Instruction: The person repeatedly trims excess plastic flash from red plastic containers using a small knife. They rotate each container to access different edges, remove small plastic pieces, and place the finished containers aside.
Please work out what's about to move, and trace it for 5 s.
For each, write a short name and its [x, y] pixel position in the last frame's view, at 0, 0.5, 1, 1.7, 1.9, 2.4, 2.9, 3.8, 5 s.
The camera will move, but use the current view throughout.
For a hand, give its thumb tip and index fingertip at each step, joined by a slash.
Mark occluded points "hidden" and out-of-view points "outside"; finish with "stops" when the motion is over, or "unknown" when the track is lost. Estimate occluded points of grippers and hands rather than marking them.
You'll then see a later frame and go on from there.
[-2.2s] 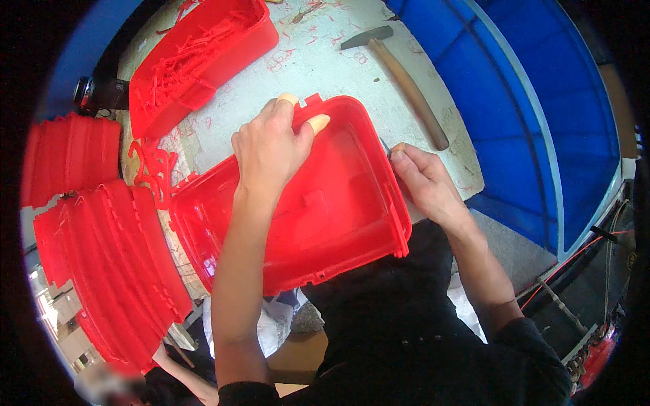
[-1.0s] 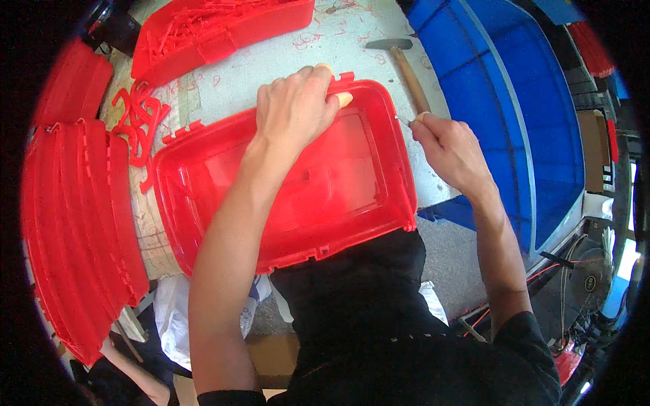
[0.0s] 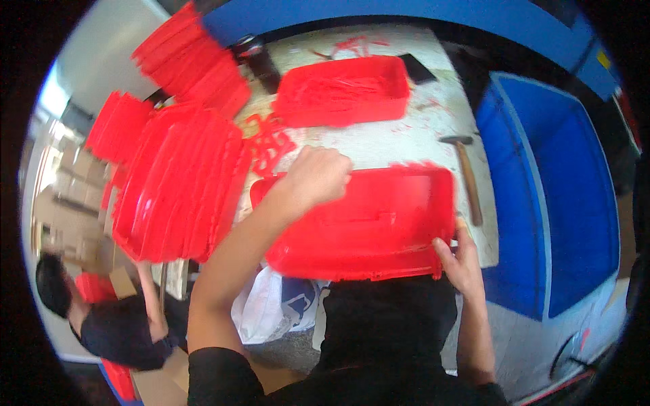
red plastic toolbox lid: [357, 220] [375, 218] [359, 224] [358, 180] [358, 180] [358, 180] [363, 180] [373, 238] [416, 220]
red plastic carry handle: hidden hidden hidden hidden hidden [382, 272] [474, 289] [451, 185] [409, 186]
left hand: [338, 182]/[335, 174] [358, 251]/[376, 214] [337, 190]/[335, 171] [290, 190]/[287, 181] [278, 163]/[274, 157] [378, 298]/[382, 291] [340, 129]/[338, 128] [356, 194]/[356, 182] [388, 123]/[381, 129]
right hand: [441, 239]/[452, 216] [458, 227]/[472, 205] [436, 222]/[435, 207] [460, 223]/[455, 217] [464, 245]/[460, 239] [368, 308]/[378, 268] [435, 306]/[448, 286] [442, 197]/[438, 193] [402, 179]/[400, 185]

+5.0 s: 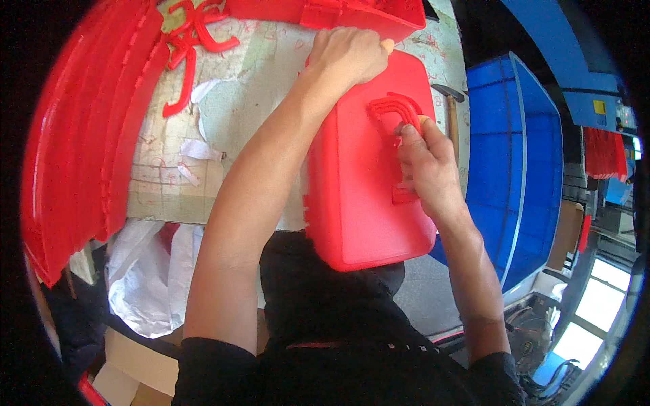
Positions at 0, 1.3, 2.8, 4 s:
red plastic toolbox lid: [374, 162] [370, 205] [364, 216] [343, 200]
red plastic carry handle: [411, 137] [423, 206] [411, 224] [391, 196]
left hand: [388, 44]/[368, 48] [378, 97]/[364, 96] [370, 119]/[354, 114] [367, 109]/[377, 95]
right hand: [406, 126]/[396, 131] [419, 187]/[411, 191] [408, 205]/[407, 192] [396, 179]/[400, 150]

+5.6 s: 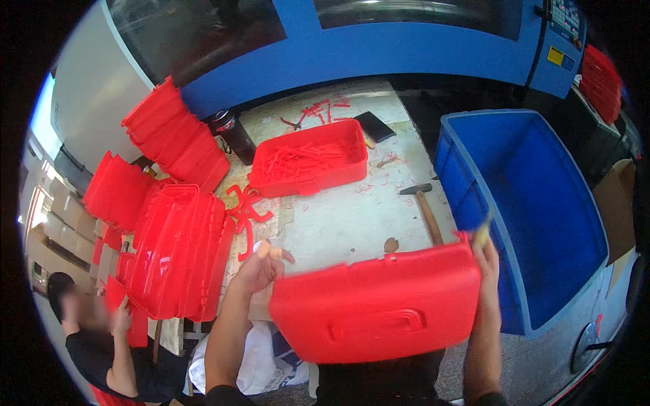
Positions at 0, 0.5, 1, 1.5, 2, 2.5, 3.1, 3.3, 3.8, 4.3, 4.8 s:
red plastic toolbox lid: [376, 307] [365, 296] [333, 305] [339, 305] [342, 304] [344, 304] [345, 304] [345, 305] [346, 304] [128, 237] [153, 243]
small knife with yellowish handle: [481, 233] [349, 196] [407, 286] [395, 320] [392, 312] [394, 332] [392, 312] [393, 318] [405, 322] [398, 304] [392, 317]
red plastic carry handle: [377, 328] [341, 318] [334, 313] [367, 318] [374, 317] [375, 316] [374, 316] [375, 317] [377, 318] hidden hidden
left hand: [270, 236]/[298, 256] [317, 285]/[321, 271] [289, 308]/[306, 298] [320, 330]/[326, 312] [336, 336]/[339, 321] [331, 334]/[337, 314] [336, 339]/[337, 313] [336, 341]/[335, 315] [344, 340]/[340, 318] [140, 268]/[130, 238] [172, 237]/[157, 232]
right hand: [473, 245]/[466, 233] [351, 210]/[344, 204] [401, 293]/[398, 288] [392, 320]/[396, 321] [394, 312]/[393, 315] [398, 334]/[399, 337] [392, 315]/[398, 322] [393, 321]/[400, 328] [389, 335]/[406, 316] [389, 308]/[391, 294] [383, 326]/[387, 312]

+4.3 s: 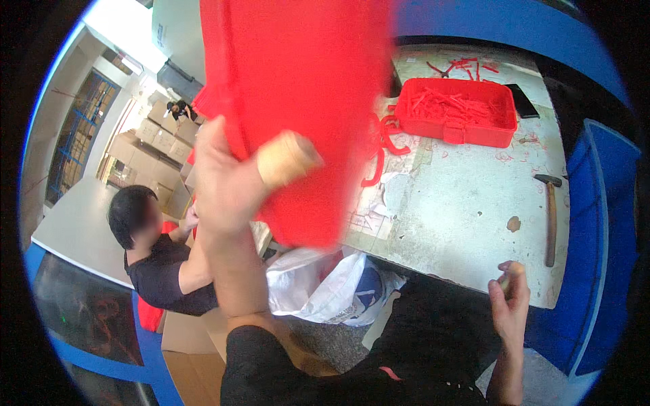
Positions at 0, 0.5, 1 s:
red plastic toolbox lid: [300, 107] [275, 145] [280, 148]
small knife with yellowish handle: [505, 284] [491, 296] [513, 258]
left hand: [298, 148]/[291, 114] [298, 143]/[281, 136] [395, 185]/[397, 174]
right hand: [493, 285]/[502, 272] [479, 301]/[489, 289] [514, 265]/[517, 251]

